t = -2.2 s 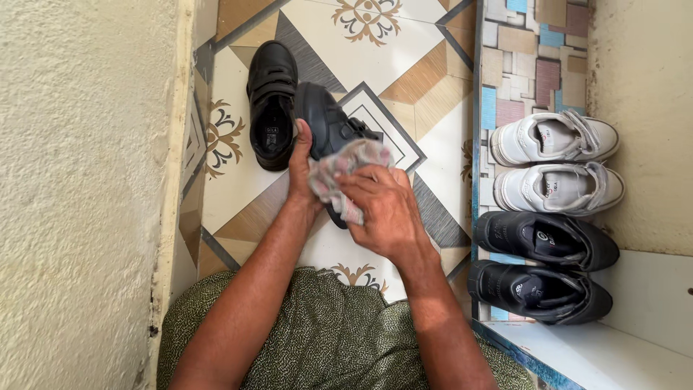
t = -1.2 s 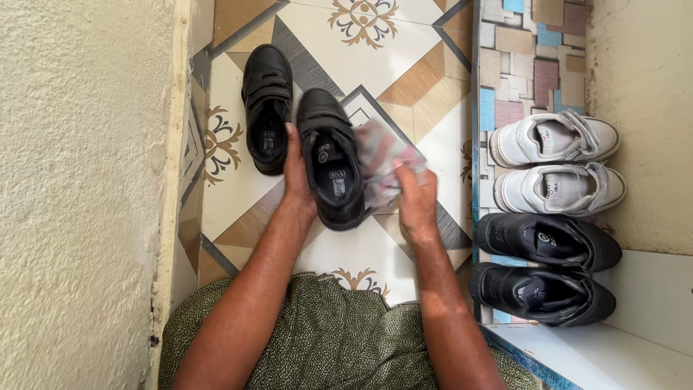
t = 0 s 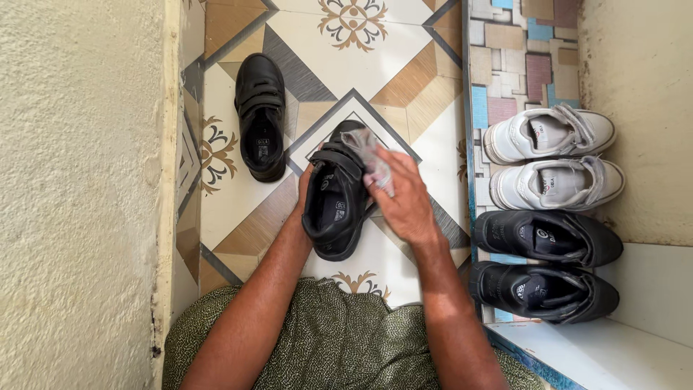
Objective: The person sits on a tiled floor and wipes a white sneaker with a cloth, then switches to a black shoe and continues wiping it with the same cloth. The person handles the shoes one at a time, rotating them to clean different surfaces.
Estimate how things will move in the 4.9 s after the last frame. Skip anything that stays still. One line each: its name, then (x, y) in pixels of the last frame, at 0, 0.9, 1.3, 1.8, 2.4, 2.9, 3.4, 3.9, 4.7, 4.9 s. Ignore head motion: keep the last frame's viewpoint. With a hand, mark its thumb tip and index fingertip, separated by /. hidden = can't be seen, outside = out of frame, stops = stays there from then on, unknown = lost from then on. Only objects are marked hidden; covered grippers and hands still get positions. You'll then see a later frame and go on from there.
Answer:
black velcro shoe: (337, 192) (371, 176) (373, 180) (361, 167) (341, 159) (326, 154) (355, 171) (368, 180) (340, 168) (323, 155)
pink and grey striped cloth: (368, 157) (400, 156) (411, 161) (405, 139) (406, 150) (357, 167) (376, 142) (393, 159) (371, 156) (366, 200)
left hand: (321, 145)/(360, 155) (389, 193)/(345, 134) (390, 194)/(353, 138) (353, 171)/(322, 122) (308, 146)/(293, 120) (305, 141)/(286, 123) (349, 159)/(322, 124) (374, 172)/(350, 134) (297, 140)/(330, 141) (280, 138)/(322, 131)
right hand: (367, 176)/(371, 150) (368, 170)/(379, 158) (375, 166)/(398, 168) (411, 150)/(415, 125) (406, 157)/(426, 130) (360, 176)/(366, 166) (359, 168)/(370, 125) (383, 168)/(410, 124) (361, 195)/(360, 149) (355, 214)/(350, 165)

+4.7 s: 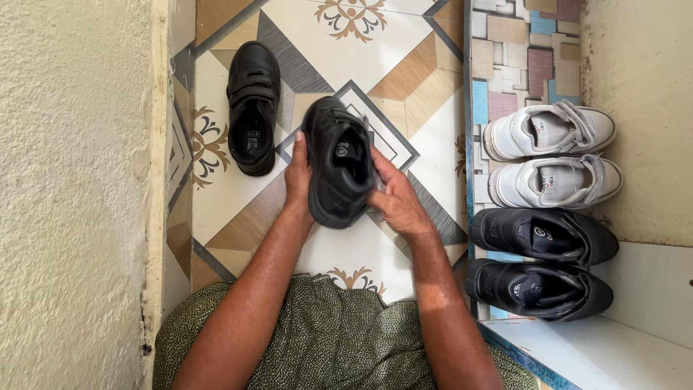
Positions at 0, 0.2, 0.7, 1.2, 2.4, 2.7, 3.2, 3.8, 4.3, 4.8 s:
black velcro shoe: (339, 163) (323, 149) (322, 132) (365, 170) (326, 136) (309, 133) (367, 172) (324, 162) (350, 202) (354, 190)
pink and grey striped cloth: (371, 152) (365, 196) (375, 202) (398, 111) (360, 138) (346, 157) (432, 138) (353, 154) (385, 151) (386, 176)
left hand: (296, 133)/(330, 135) (279, 131)/(322, 125) (307, 132)/(310, 117) (375, 181)/(351, 131) (335, 140)/(319, 123) (284, 120)/(291, 105) (338, 147)/(374, 153) (307, 138)/(339, 137) (343, 166)/(369, 170) (349, 176)/(367, 179)
right hand: (360, 191)/(360, 144) (354, 210)/(349, 160) (385, 178)/(381, 169) (384, 155)/(401, 115) (347, 175)/(352, 140) (341, 193)/(343, 167) (459, 140)/(456, 121) (360, 175)/(357, 153) (398, 141)/(396, 109) (406, 158)/(401, 126)

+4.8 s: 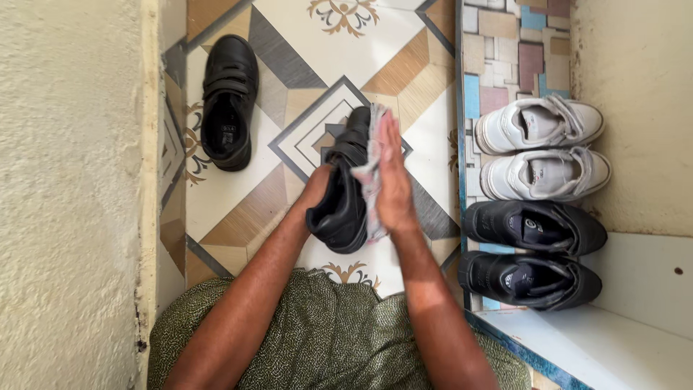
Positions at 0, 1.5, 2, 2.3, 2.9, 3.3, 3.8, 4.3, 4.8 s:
black velcro shoe: (343, 184) (322, 133) (331, 142) (356, 168) (351, 159) (344, 156) (361, 181) (356, 163) (317, 139)
pink and grey striped cloth: (374, 168) (391, 174) (387, 142) (393, 128) (418, 130) (372, 149) (357, 144) (408, 168) (360, 159)
left hand: (338, 170)/(356, 173) (344, 156)/(315, 126) (344, 156)/(308, 121) (335, 175)/(337, 142) (336, 172)/(334, 129) (331, 166)/(323, 127) (349, 190)/(350, 137) (351, 185)/(334, 130) (294, 129)/(327, 122)
right hand: (392, 149)/(387, 117) (391, 151)/(400, 144) (401, 146)/(387, 128) (403, 142)/(388, 120) (433, 134)/(415, 124) (346, 177)/(369, 150) (367, 186)/(357, 135) (437, 153)/(421, 161) (347, 162)/(342, 152)

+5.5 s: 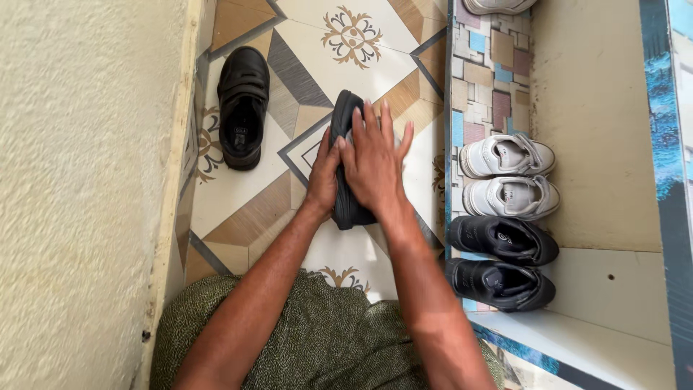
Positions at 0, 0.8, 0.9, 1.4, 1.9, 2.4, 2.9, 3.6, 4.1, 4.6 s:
black velcro shoe: (346, 163) (358, 174) (352, 175) (343, 135) (342, 151) (347, 148) (337, 138) (332, 129) (345, 164) (342, 133)
pink and grey striped cloth: (366, 121) (332, 119) (322, 117) (396, 181) (357, 106) (404, 126) (351, 148) (383, 153) (361, 104) (360, 186)
left hand: (335, 136)/(340, 120) (335, 134)/(346, 112) (326, 132)/(334, 111) (308, 118)/(347, 114) (303, 129)/(333, 127) (311, 126)/(361, 127) (310, 124)/(313, 106) (300, 118)/(311, 99) (323, 130)/(310, 105) (315, 127)/(315, 108)
right hand: (345, 143)/(356, 111) (338, 103)/(347, 70) (331, 121)/(333, 85) (413, 185)/(394, 166) (379, 141)/(362, 119) (424, 99)/(416, 77) (355, 176)/(333, 162) (371, 165)/(369, 165) (381, 106)/(381, 74) (383, 211)/(377, 195)

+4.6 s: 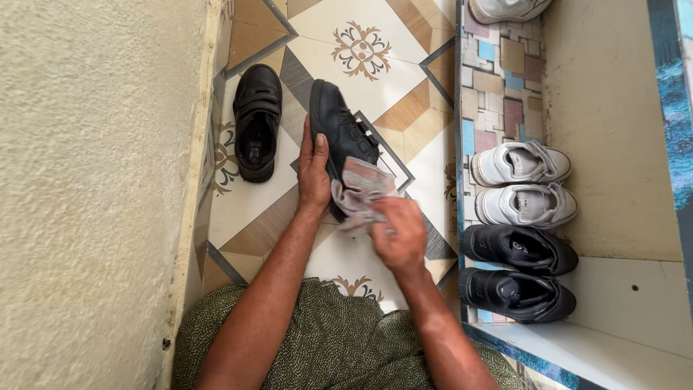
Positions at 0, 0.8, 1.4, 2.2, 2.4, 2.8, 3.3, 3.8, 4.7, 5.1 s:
black velcro shoe: (342, 141) (327, 150) (379, 178) (373, 206) (362, 177) (323, 145) (365, 169) (359, 179) (367, 193) (329, 153)
pink and grey striped cloth: (362, 193) (354, 223) (415, 141) (439, 154) (394, 148) (371, 169) (398, 180) (374, 169) (401, 153) (356, 224)
left hand: (315, 136)/(314, 116) (295, 134)/(311, 122) (382, 195)/(355, 142) (360, 167)/(381, 182) (332, 153)/(361, 162) (313, 145)/(300, 121) (377, 199)/(337, 130) (374, 181)/(343, 137) (348, 157)/(368, 174) (322, 148)/(292, 122)
right hand: (385, 216)/(378, 201) (366, 200)/(351, 191) (403, 172)/(413, 142) (442, 170)/(443, 141) (402, 173)/(392, 154) (346, 201)/(352, 177) (407, 182)/(410, 155) (379, 179)/(387, 154) (403, 173)/(386, 163) (365, 187)/(345, 192)

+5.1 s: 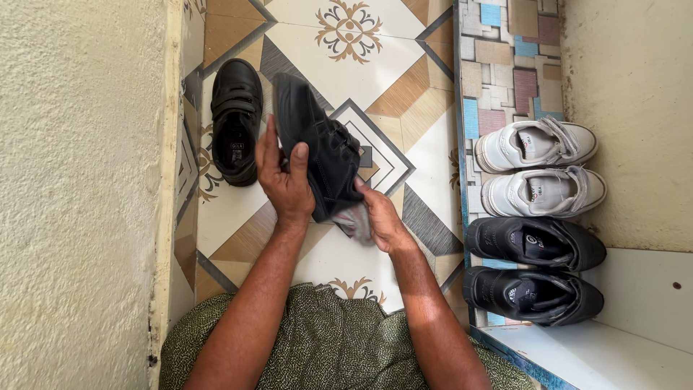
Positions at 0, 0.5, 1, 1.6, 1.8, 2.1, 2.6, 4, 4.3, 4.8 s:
black velcro shoe: (317, 148) (367, 171) (285, 136) (351, 205) (335, 172) (296, 147) (332, 147) (339, 152) (326, 176) (317, 158)
pink and grey striped cloth: (354, 221) (421, 130) (340, 188) (389, 140) (364, 176) (329, 227) (377, 183) (364, 153) (366, 155) (362, 223)
left hand: (302, 146)/(272, 119) (374, 207)/(342, 143) (250, 135)/(266, 116) (336, 156)/(369, 171) (292, 144)/(330, 146) (268, 143)/(261, 123) (356, 176)/(298, 126) (349, 174)/(324, 114) (304, 152)/(330, 136) (269, 135)/(314, 126)
right hand: (361, 182)/(341, 187) (403, 168)/(408, 137) (335, 212)/(324, 191) (398, 168)/(394, 136) (374, 176)/(356, 164) (375, 200)/(345, 172) (376, 169)/(376, 160) (351, 141)/(353, 126) (371, 116)/(354, 115) (356, 236)/(356, 203)

